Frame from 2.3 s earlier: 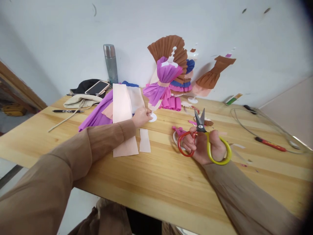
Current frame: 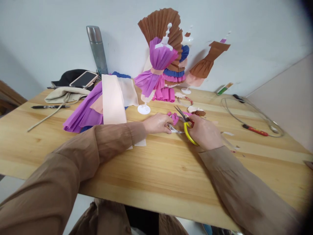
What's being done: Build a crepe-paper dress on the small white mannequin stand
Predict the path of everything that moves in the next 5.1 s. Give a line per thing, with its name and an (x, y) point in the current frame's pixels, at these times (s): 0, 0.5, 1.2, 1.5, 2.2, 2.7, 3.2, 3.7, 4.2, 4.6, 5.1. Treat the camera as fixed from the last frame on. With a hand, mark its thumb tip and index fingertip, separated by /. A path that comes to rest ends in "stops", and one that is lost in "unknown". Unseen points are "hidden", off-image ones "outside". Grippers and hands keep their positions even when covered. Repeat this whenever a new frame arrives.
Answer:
red and yellow scissors: (186, 125) (188, 124) (176, 149) (168, 148) stops
white tape roll: (177, 127) (177, 125) (179, 122) (179, 123) (191, 116) (183, 125) (183, 125) (183, 125) (183, 125) (178, 124) (181, 122)
bright pink crepe scrap: (173, 117) (178, 117) (180, 117) (180, 117) (205, 111) (207, 114) (200, 102) (190, 110) (185, 112) (182, 109) (182, 109)
left hand: (170, 133)/(172, 129) (166, 133)/(178, 127) (165, 129)/(173, 124) (165, 129)/(174, 124) (166, 128)/(173, 125) (166, 129)/(173, 124) (165, 129)/(173, 125) stops
right hand: (187, 124)/(186, 122) (186, 123)/(185, 121) (179, 152)/(163, 138) (174, 148)/(166, 137) (203, 109)/(203, 111) (207, 106)/(207, 108) (197, 104)/(194, 93) (194, 104)/(188, 102) (184, 109)/(184, 112) (180, 130)/(182, 132) (193, 127)/(195, 128)

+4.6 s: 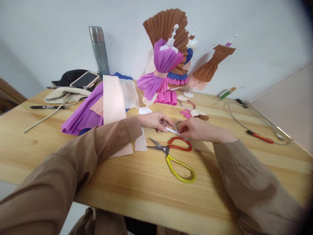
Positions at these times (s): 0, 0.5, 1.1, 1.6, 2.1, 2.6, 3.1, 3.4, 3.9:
white tape roll: (181, 129) (184, 127) (193, 124) (189, 125) (187, 122) (186, 122) (188, 118) (190, 117) (192, 121)
left hand: (167, 133)/(174, 129) (168, 134)/(173, 130) (178, 116)/(172, 122) (173, 117)/(169, 121) (171, 114)/(169, 118) (171, 114)/(170, 118) (175, 112)/(171, 117) (178, 113)/(180, 110) (184, 118)/(176, 122)
right hand: (183, 135)/(185, 137) (197, 132)/(198, 134) (202, 132)/(205, 133) (200, 133)/(202, 134) (201, 131)/(204, 130) (191, 130)/(204, 128) (197, 126)/(203, 123) (199, 123)/(204, 122) (205, 124)/(204, 122)

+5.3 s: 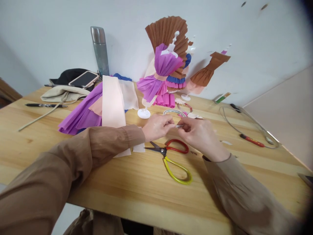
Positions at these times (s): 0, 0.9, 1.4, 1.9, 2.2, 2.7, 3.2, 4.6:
red and yellow scissors: (168, 154) (168, 154) (168, 154) (168, 154) (168, 155) (187, 152) (212, 147) (205, 157)
white tape roll: (175, 118) (176, 118) (186, 116) (184, 113) (184, 113) (185, 112) (188, 115) (187, 119)
left hand: (175, 126)/(171, 130) (173, 122)/(171, 124) (179, 116)/(170, 120) (176, 111)/(169, 117) (175, 110)/(169, 117) (174, 110)/(169, 116) (178, 114)/(172, 119) (177, 116)/(171, 121)
right hand: (180, 128)/(178, 131) (182, 125)/(183, 127) (210, 117)/(212, 122) (210, 131)/(212, 136) (176, 162)/(163, 147) unknown

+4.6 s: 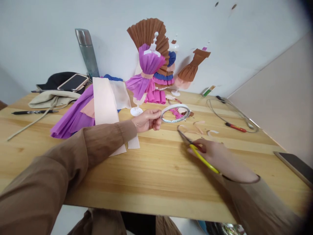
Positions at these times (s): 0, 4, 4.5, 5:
red and yellow scissors: (194, 147) (175, 143) stops
white tape roll: (175, 114) (173, 113) (170, 108) (170, 109)
left hand: (166, 112)/(161, 117) (163, 110)/(159, 117) (160, 106)/(156, 113) (161, 107)/(157, 113)
right hand: (190, 148)/(191, 149) (206, 139)/(206, 137) (185, 122)/(180, 122) (191, 136)/(181, 137)

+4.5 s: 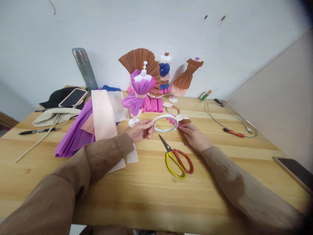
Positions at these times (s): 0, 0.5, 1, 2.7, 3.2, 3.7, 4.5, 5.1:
red and yellow scissors: (173, 155) (173, 155) (173, 155) (173, 155) (163, 140) (161, 146) stops
white tape roll: (165, 123) (165, 124) (166, 124) (169, 128) (160, 125) (161, 130) (178, 138) (181, 138)
left hand: (155, 122)/(153, 127) (157, 123)/(154, 127) (157, 123)/(154, 128) (162, 129)/(156, 132) (156, 130)/(156, 132) (157, 135)/(157, 135) (157, 135)/(161, 136) (130, 135)/(130, 136)
right hand: (183, 132)/(179, 131) (188, 148)/(179, 148) (194, 156)/(192, 145) unknown

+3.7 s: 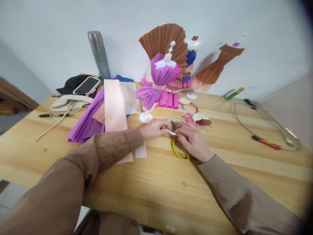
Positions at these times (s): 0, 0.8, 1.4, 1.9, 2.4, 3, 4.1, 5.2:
white mannequin with purple dress and brown fan: (158, 86) (158, 86) (158, 86) (158, 86) (158, 87) (151, 71) (131, 119) (138, 146)
red and yellow scissors: (178, 144) (178, 144) (178, 144) (178, 144) (178, 144) (182, 144) (155, 184) (140, 203)
white tape roll: (175, 127) (194, 138) (197, 139) stops
small pale pink paper piece: (141, 151) (141, 151) (141, 146) (139, 131) (140, 135) stops
left hand: (170, 132)/(169, 133) (171, 132)/(176, 135) (139, 129)/(140, 130) (136, 119)/(137, 121) (146, 118)/(146, 116) (156, 121)/(150, 125) (142, 146)/(137, 152) (142, 162)/(137, 165)
right hand: (177, 132)/(173, 135) (202, 146)/(194, 142) (153, 148)/(146, 148) (149, 138)/(143, 135) (171, 138)/(172, 141) (180, 141)/(182, 140) (193, 171)/(169, 162) (181, 177)/(166, 166)

